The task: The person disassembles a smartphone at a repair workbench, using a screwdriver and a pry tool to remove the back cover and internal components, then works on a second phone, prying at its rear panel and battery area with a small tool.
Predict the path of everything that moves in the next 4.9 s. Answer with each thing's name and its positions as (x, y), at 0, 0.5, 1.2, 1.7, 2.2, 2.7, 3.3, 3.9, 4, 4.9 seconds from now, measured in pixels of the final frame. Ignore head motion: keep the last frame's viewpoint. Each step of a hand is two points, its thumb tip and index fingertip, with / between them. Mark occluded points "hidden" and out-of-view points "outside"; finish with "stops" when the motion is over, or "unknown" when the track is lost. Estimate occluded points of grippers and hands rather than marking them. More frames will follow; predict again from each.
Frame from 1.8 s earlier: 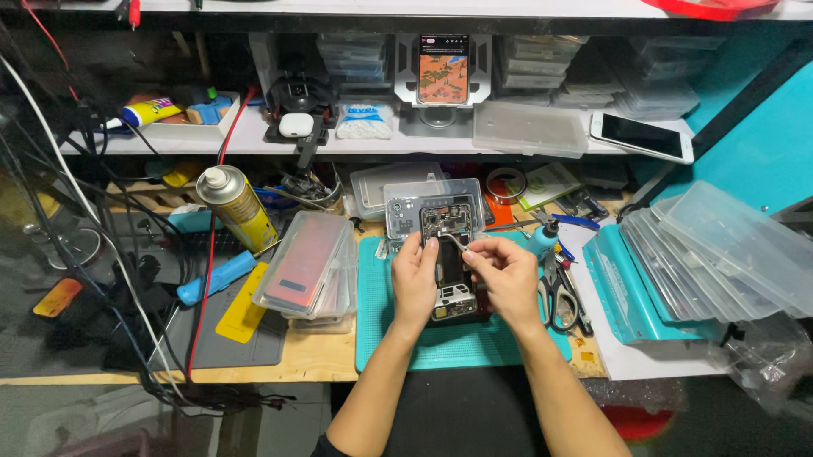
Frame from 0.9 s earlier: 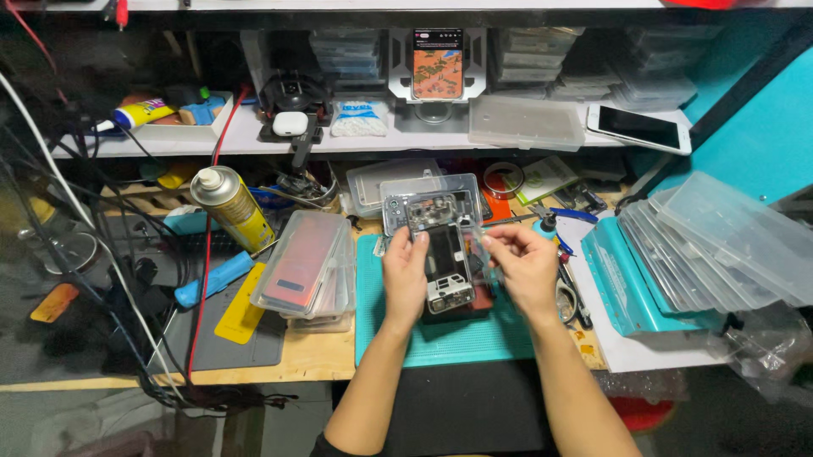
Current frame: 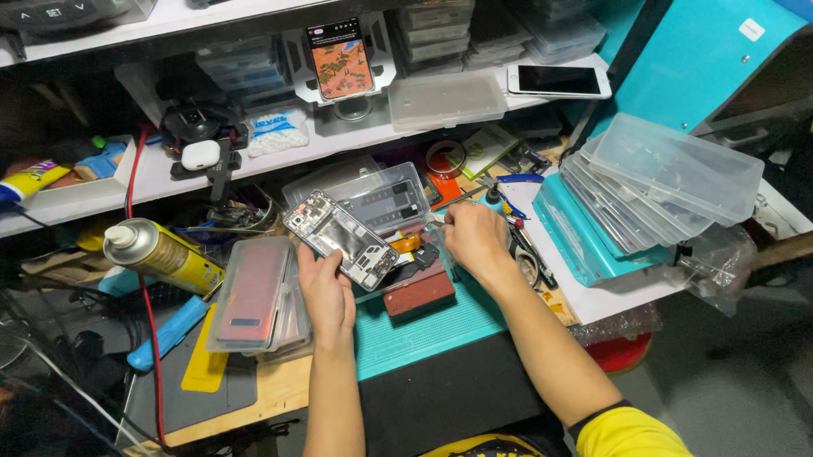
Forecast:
opened smartphone chassis: (342, 240) (401, 244) (398, 245) (400, 242) (403, 244) (403, 251) (403, 254) stops
metal tweezers: (448, 227) (433, 218) (401, 220) (394, 228) (394, 228) (393, 229) (393, 231) (391, 235) (394, 236) (405, 226)
left hand: (338, 250)/(323, 222) (379, 228)/(381, 217) (383, 228)/(385, 223) (381, 227)/(378, 206) (385, 228)/(381, 206) (377, 228)/(387, 217) (379, 228)/(390, 223) (377, 230)/(387, 224) stops
right hand: (447, 225)/(451, 224) (430, 222)/(429, 208) (404, 230)/(404, 213) (393, 233)/(391, 218) (397, 232)/(394, 219) (396, 233)/(393, 220) (396, 235)/(394, 224) (396, 238)/(394, 227) (396, 238)/(394, 227) (410, 230)/(408, 222)

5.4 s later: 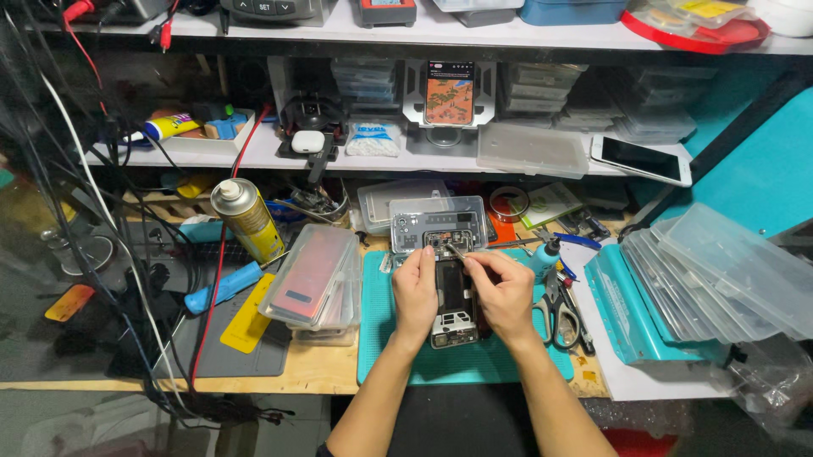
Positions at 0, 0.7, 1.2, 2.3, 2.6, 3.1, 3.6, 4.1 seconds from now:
opened smartphone chassis: (451, 288) (450, 288) (448, 289) (449, 292) (448, 294) (441, 296) (426, 288) (398, 271)
metal tweezers: (462, 256) (462, 258) (458, 260) (470, 258) (469, 255) (477, 255) (501, 248) (502, 270)
left hand: (429, 248)/(438, 268) (428, 250)/(433, 270) (427, 252)/(432, 270) (438, 257)/(444, 249) (440, 258)/(446, 250) (442, 261)/(450, 257) (416, 249)/(428, 243) (377, 250)/(383, 238)
right hand: (469, 261)/(467, 254) (469, 261)/(465, 255) (465, 262)/(463, 256) (473, 261)/(469, 253) (472, 259)/(469, 250) (478, 260)/(472, 253) (499, 250)/(493, 245) (504, 266)/(504, 264)

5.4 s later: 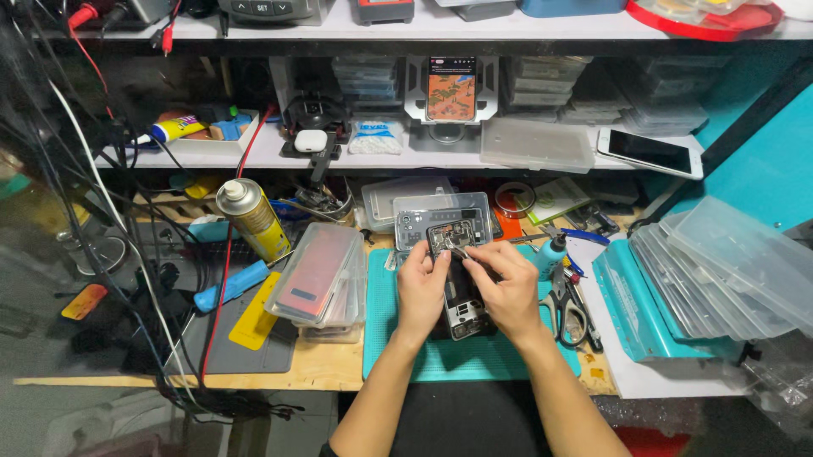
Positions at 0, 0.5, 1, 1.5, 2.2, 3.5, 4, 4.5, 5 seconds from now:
left hand: (446, 253)/(448, 244) (440, 249)/(444, 248) (438, 249)/(443, 249) (427, 245)/(434, 243) (425, 246)/(427, 253) (450, 256)/(451, 245) (451, 259)/(452, 248) (450, 257)/(453, 249) (446, 253)/(450, 253)

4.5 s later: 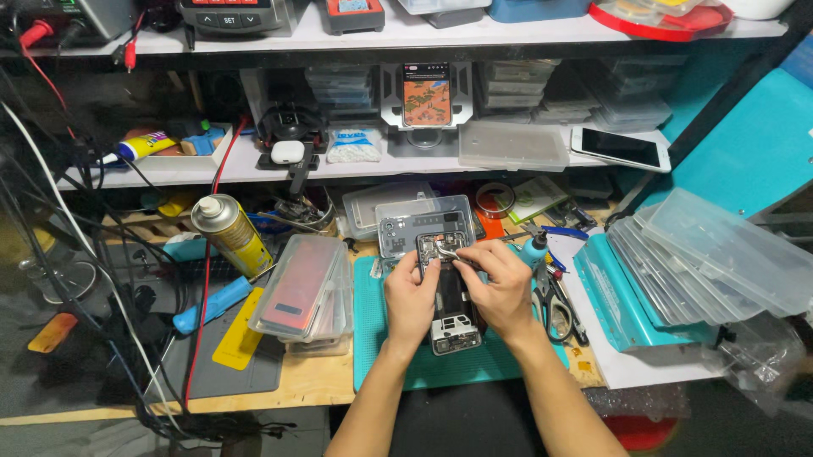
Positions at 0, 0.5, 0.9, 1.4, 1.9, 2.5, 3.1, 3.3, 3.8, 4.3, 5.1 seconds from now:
opened smartphone chassis: (448, 292) (448, 291) (447, 293) (445, 292) (445, 292) (445, 292) (410, 278) (406, 281) (431, 271) (431, 261) (417, 248)
metal tweezers: (460, 258) (459, 258) (457, 260) (459, 256) (458, 256) (454, 255) (494, 264) (489, 259) (502, 247) (489, 249) (492, 254)
left hand: (436, 262)/(438, 254) (432, 258)/(435, 258) (429, 258)/(431, 269) (426, 256)/(431, 265) (427, 257)/(431, 263) (427, 257)/(430, 268) (388, 253)/(395, 248) (385, 257)/(392, 253) (415, 259)/(417, 243) (417, 260)/(413, 232) (446, 285)/(444, 258)
right hand: (458, 263)/(461, 252) (456, 263)/(462, 252) (456, 264)/(461, 255) (456, 261)/(461, 250) (457, 260)/(460, 250) (456, 259)/(460, 251) (498, 264)/(500, 264) (486, 265)/(492, 262) (496, 251)/(498, 244) (485, 254)/(486, 243) (478, 258)/(469, 259)

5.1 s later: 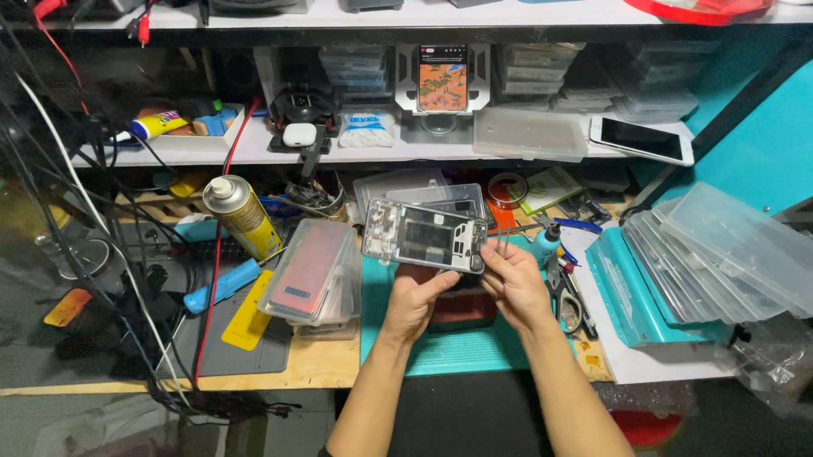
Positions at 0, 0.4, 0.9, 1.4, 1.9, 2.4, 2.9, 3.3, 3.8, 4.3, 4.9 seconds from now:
opened smartphone chassis: (426, 236) (400, 247) (399, 247) (391, 245) (400, 249) (398, 248) (414, 261) (422, 267) (425, 260) (400, 237) (400, 230)
metal tweezers: (502, 245) (489, 240) (479, 246) (477, 249) (480, 242) (481, 241) (473, 242) (467, 246) (473, 245) (485, 238) (492, 236)
left hand: (454, 275)/(453, 247) (438, 257)/(444, 235) (437, 254)/(448, 242) (429, 249)/(438, 228) (439, 255)/(452, 243) (437, 255)/(450, 241) (445, 258)/(452, 250) (435, 256)/(432, 225) (440, 253)/(438, 229) (437, 251)/(444, 246) (435, 248)/(442, 231)
right hand: (487, 249)/(479, 250) (482, 249)/(477, 235) (479, 256)/(475, 241) (479, 258)/(477, 245) (479, 247)/(475, 233) (480, 247)/(476, 234) (466, 251)/(471, 237) (463, 251)/(467, 242) (468, 251)/(473, 243) (481, 245)/(484, 233) (491, 241)/(490, 230)

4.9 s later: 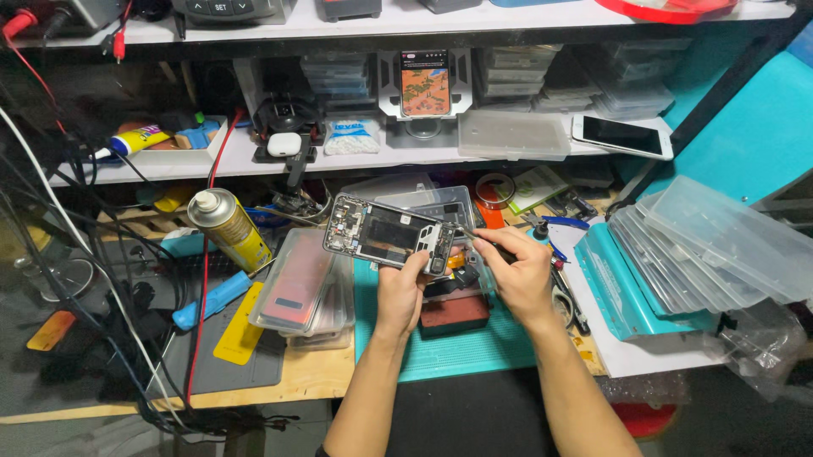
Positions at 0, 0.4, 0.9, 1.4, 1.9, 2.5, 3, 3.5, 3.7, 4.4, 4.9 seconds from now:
opened smartphone chassis: (389, 235) (397, 230) (418, 227) (415, 225) (410, 223) (413, 227) (408, 227) (410, 230) (419, 234) (403, 231) (414, 241)
metal tweezers: (480, 237) (488, 241) (496, 243) (492, 240) (493, 240) (493, 242) (489, 239) (499, 238) (495, 238) (492, 232) (473, 237)
left hand: (425, 252)/(431, 234) (429, 250)/(439, 237) (439, 251)/(452, 238) (437, 247)/(451, 238) (445, 251)/(453, 240) (448, 254)/(454, 244) (447, 252)/(451, 240) (455, 256)/(458, 245) (461, 259)/(465, 251) (449, 257)/(454, 249) (447, 258)/(455, 255)
right hand: (479, 242)/(478, 231) (483, 244)/(479, 240) (492, 247)/(490, 243) (491, 243)/(488, 238) (489, 242)/(487, 238) (488, 242)/(486, 239) (485, 242)/(482, 237) (476, 241)/(479, 230) (469, 239)/(475, 234) (473, 237)/(470, 227) (469, 245)/(466, 232)

